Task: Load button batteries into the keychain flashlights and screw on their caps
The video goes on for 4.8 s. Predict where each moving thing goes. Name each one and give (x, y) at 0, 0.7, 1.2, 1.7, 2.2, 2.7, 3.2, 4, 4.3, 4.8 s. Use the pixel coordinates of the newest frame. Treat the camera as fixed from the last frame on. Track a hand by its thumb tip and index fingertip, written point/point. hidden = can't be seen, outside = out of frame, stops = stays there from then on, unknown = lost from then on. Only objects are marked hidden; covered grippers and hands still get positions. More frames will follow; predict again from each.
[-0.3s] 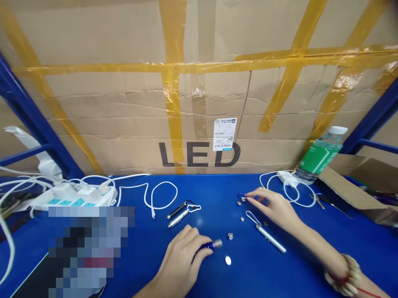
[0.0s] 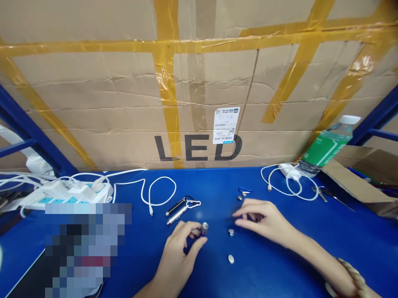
blue keychain flashlight body: (198, 233) (202, 233) (205, 250) (206, 254) (206, 242) (204, 248) (206, 249) (211, 247) (214, 254) (215, 255)
small metal flashlight end cap: (231, 233) hidden hidden hidden hidden (228, 229) (223, 241) (223, 247) (226, 257) (224, 256)
silver button battery: (231, 259) (228, 258) (225, 246) (222, 247) (211, 237) hidden hidden hidden hidden hidden
left hand: (203, 236)/(204, 232) (205, 243)/(209, 239) (214, 254)/(221, 249) (216, 254)/(221, 250) (207, 247)/(211, 241) (210, 246)/(215, 243) (211, 247)/(219, 245) (211, 250)/(220, 251) (213, 256)/(222, 257) (214, 258)/(222, 256)
right hand: (236, 223)/(233, 219) (230, 263)/(225, 258) (231, 248)/(221, 240) (232, 251)/(222, 246) (229, 233)/(227, 229) (231, 227)/(227, 230) (226, 239)/(222, 241) (224, 246)/(223, 248) (224, 263)/(226, 257) (221, 263)/(228, 263)

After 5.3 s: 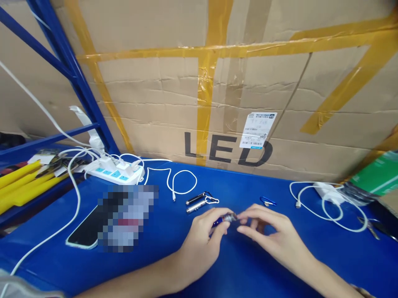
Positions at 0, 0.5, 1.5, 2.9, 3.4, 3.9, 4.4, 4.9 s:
blue keychain flashlight body: (220, 221) (231, 208) (218, 222) (221, 219) (220, 219) (218, 218) (218, 213) (222, 218)
small metal flashlight end cap: (234, 217) (241, 206) (228, 221) (231, 216) (231, 216) (229, 216) (226, 211) (230, 218)
left hand: (228, 222)/(238, 219) (234, 209)/(241, 216) (223, 224)/(222, 228) (224, 219)/(233, 217) (224, 219)/(231, 217) (220, 218)/(229, 216) (219, 212)/(227, 216) (222, 217)/(230, 225)
right hand: (238, 227)/(236, 221) (246, 208)/(242, 207) (226, 220)/(231, 227) unknown

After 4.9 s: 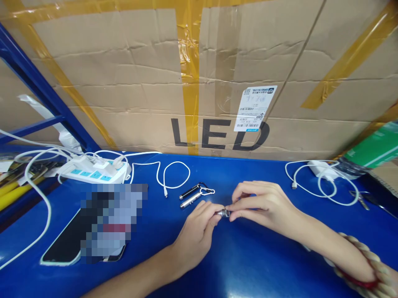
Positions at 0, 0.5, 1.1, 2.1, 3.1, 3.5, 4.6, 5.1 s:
blue keychain flashlight body: (219, 213) (217, 215) (217, 217) (204, 207) (205, 206) (205, 207) (207, 210) (207, 212)
small metal flashlight end cap: (228, 214) (226, 217) (225, 217) (219, 199) (222, 206) (228, 206) stops
left hand: (219, 212)/(228, 219) (219, 215)/(227, 219) (218, 217)/(220, 222) (214, 201)/(219, 206) (214, 203)/(217, 195) (214, 202)/(220, 200) (215, 204)/(221, 201) (215, 205)/(222, 204)
right hand: (231, 215)/(230, 213) (228, 215)/(228, 215) (225, 215)/(228, 219) (227, 205)/(221, 197) (229, 206)/(219, 206) (234, 207)/(225, 208) (232, 210)/(226, 214) (227, 208)/(224, 208)

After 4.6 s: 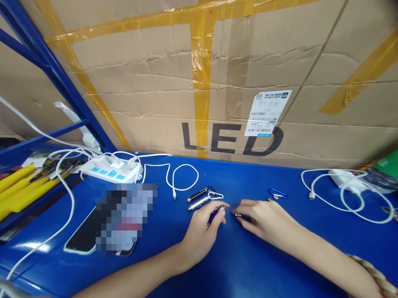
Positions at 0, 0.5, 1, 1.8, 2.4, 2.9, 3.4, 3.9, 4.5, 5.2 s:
blue keychain flashlight body: (215, 214) (215, 216) (217, 217) (216, 217) (220, 220) (225, 227) (225, 226) (220, 217) (224, 219) (225, 221)
small metal flashlight end cap: (237, 215) (236, 214) (235, 212) (231, 211) (233, 215) (236, 227) (236, 226) (231, 214) (233, 217) (234, 221)
left hand: (223, 209)/(230, 207) (223, 210)/(230, 209) (223, 214)/(230, 211) (224, 213)/(230, 215) (229, 219)/(231, 221) (231, 229)/(234, 230) (231, 228)/(236, 226) (226, 217)/(233, 215) (226, 219)/(232, 227) (226, 222)/(234, 226)
right hand: (241, 216)/(234, 220) (236, 214)/(233, 214) (234, 215)/(238, 213) (234, 209)/(237, 211) (232, 213)/(232, 214) (234, 229)/(238, 226) (235, 232)/(239, 229) (235, 215)/(231, 211) (243, 218)/(237, 219) (241, 220)/(237, 222)

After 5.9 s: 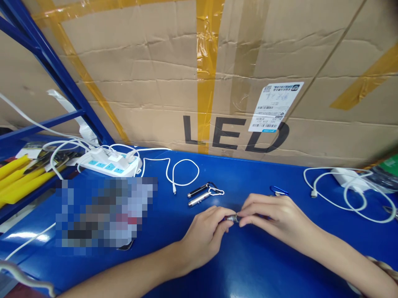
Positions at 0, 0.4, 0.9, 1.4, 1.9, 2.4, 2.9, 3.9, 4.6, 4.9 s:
blue keychain flashlight body: (227, 219) (227, 218) (227, 217) (227, 216) (227, 217) (228, 216) (225, 222) (223, 220) (223, 211) (224, 215)
small metal flashlight end cap: (238, 219) (237, 218) (237, 217) (236, 216) (236, 216) (236, 216) (237, 222) (235, 221) (232, 211) (235, 215)
left hand: (228, 220)/(238, 221) (228, 220)/(237, 221) (228, 219)/(237, 220) (229, 218)/(237, 219) (229, 217)/(236, 217) (229, 218)/(235, 219) (231, 225)/(230, 228) (229, 222)/(232, 222) (226, 210)/(233, 215) (227, 214)/(230, 223)
right hand: (243, 220)/(239, 221) (243, 219)/(238, 220) (242, 218)/(238, 219) (241, 215)/(238, 216) (242, 215)/(239, 214) (241, 216)/(237, 218) (233, 220)/(238, 225) (234, 221)/(237, 225) (238, 213)/(233, 206) (243, 214)/(236, 214)

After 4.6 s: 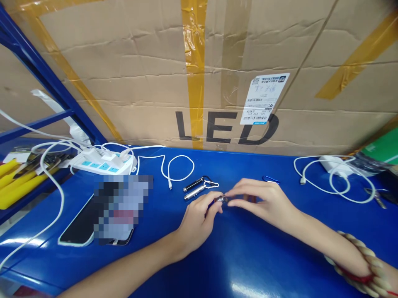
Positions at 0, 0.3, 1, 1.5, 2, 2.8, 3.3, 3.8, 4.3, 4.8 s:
blue keychain flashlight body: (216, 201) (218, 205) (219, 209) (219, 213) (217, 208) (216, 211) (217, 208) (219, 209) (222, 212) (223, 212)
small metal flashlight end cap: (225, 200) (228, 204) (229, 208) (231, 213) (229, 207) (227, 206) (225, 205) (228, 207) (232, 212) (232, 212)
left hand: (220, 201)/(226, 204) (220, 204)/(224, 213) (223, 211)/(223, 215) (226, 214)/(225, 217) (225, 211)/(228, 204) (223, 209)/(228, 215) (223, 207)/(230, 207) (224, 208)/(231, 213) (226, 214)/(234, 216) (227, 213)/(234, 215)
right hand: (230, 202)/(226, 196) (235, 203)/(229, 203) (235, 205)/(234, 207) (231, 209)/(233, 213) (230, 206)/(232, 210) (228, 236)/(221, 218) (234, 219)/(227, 213) (240, 204)/(230, 206) (243, 212)/(234, 213) (243, 213)/(232, 211)

